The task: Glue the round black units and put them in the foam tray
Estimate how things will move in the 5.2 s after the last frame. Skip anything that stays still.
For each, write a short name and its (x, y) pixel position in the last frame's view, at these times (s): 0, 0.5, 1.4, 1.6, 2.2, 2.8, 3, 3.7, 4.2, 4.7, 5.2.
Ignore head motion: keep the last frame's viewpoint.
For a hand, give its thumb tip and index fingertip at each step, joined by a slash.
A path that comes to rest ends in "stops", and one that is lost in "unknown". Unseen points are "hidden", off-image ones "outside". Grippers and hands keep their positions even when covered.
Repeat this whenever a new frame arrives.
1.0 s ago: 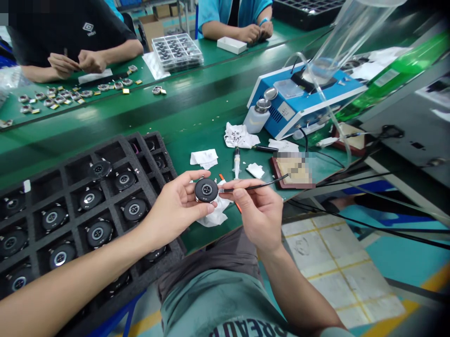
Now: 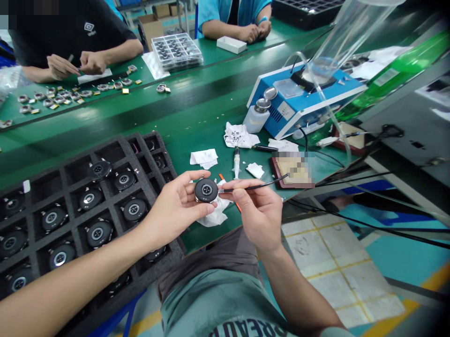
left hand: (221, 210)/(211, 177) (221, 208)/(212, 177) (224, 205)/(212, 176) (225, 205)/(210, 174) (221, 210)/(213, 178) (219, 210)/(213, 178) (220, 211)/(213, 179) (220, 209)/(211, 179) (221, 206)/(210, 177) (224, 198)/(207, 172) (223, 197)/(207, 172)

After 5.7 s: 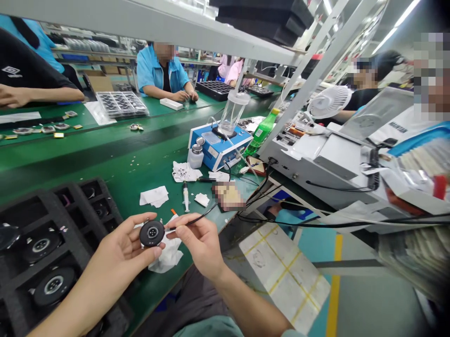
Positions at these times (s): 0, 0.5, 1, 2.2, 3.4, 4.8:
left hand: (171, 243)/(157, 217) (169, 247)/(157, 219) (168, 254)/(160, 223) (168, 248)/(161, 219) stops

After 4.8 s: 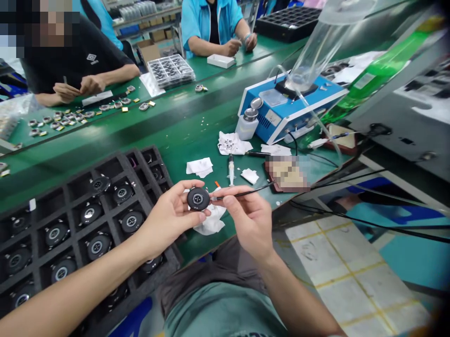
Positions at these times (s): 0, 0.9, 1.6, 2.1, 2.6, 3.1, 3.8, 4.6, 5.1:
left hand: (215, 214)/(205, 186) (214, 215)/(207, 186) (214, 217)/(206, 184) (215, 216)/(206, 183) (216, 216)/(207, 184) (217, 210)/(200, 180) (213, 209)/(199, 180) stops

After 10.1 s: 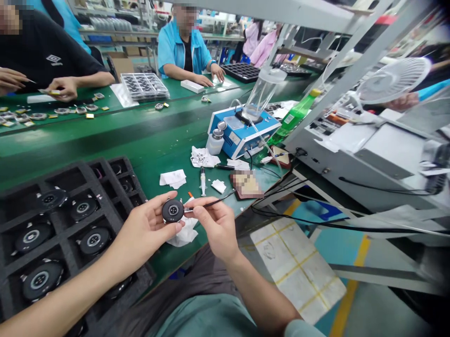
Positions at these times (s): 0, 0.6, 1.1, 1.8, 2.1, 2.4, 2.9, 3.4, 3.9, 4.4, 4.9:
round black unit: (173, 211) (180, 212) (9, 205) (19, 234) outside (5, 229) stops
round black unit: (51, 198) (51, 198) (51, 198) (51, 198) (56, 215) (58, 216) (129, 203) (155, 184) (149, 185) (154, 192) (159, 198)
metal-tipped pen tool on a black cable: (195, 210) (211, 213) hidden hidden hidden hidden hidden hidden hidden hidden hidden
folded white tissue: (173, 178) (173, 178) (173, 178) (173, 178) (173, 178) (173, 178) (173, 178) (173, 178) (179, 182) (179, 178) (157, 173)
left hand: (191, 223)/(178, 194) (190, 242)/(183, 202) (23, 232)/outside (16, 261)/(1, 237) outside outside (132, 233)/(126, 187) (167, 201)/(155, 174) (159, 200)/(146, 175) (163, 207)/(152, 180) (168, 217)/(160, 187)
right hand: (195, 207)/(192, 208) (211, 214)/(208, 214) (212, 236)/(211, 227) (111, 245)/(110, 220) (60, 232)/(43, 194) (62, 231)/(42, 198) (131, 223)/(130, 168) (235, 180)/(237, 168) (183, 176)/(183, 177) (184, 172)/(187, 169) (175, 175)/(170, 172)

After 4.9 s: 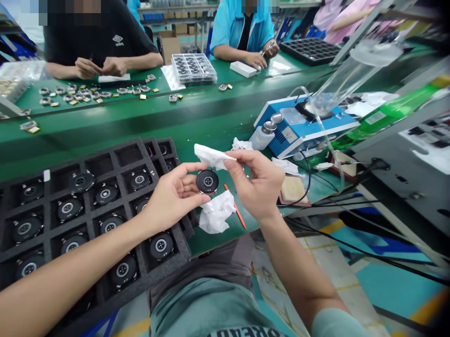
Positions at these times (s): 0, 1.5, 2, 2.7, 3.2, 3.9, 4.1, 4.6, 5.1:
round black unit: (207, 182) (188, 174) (189, 178) (198, 174) (198, 181) (203, 178) (202, 177) (189, 160) (202, 174)
folded white tissue: (213, 156) (180, 174) (172, 184) (211, 158) (191, 170) (234, 168) (239, 161) (217, 172) (217, 172)
left hand: (215, 202)/(208, 171) (201, 187)/(190, 164) (204, 189)/(199, 173) (209, 193)/(197, 164) (212, 199)/(202, 172) (208, 199)/(203, 167) (208, 196)/(201, 166) (201, 175)/(186, 151) (211, 192)/(200, 162)
right hand: (228, 162)/(224, 158) (203, 177)/(200, 173) (203, 177)/(199, 174) (232, 160)/(227, 158) (211, 168)/(205, 171) (249, 154)/(243, 158) (253, 148)/(248, 153) (270, 155)/(268, 150) (256, 175)/(259, 181)

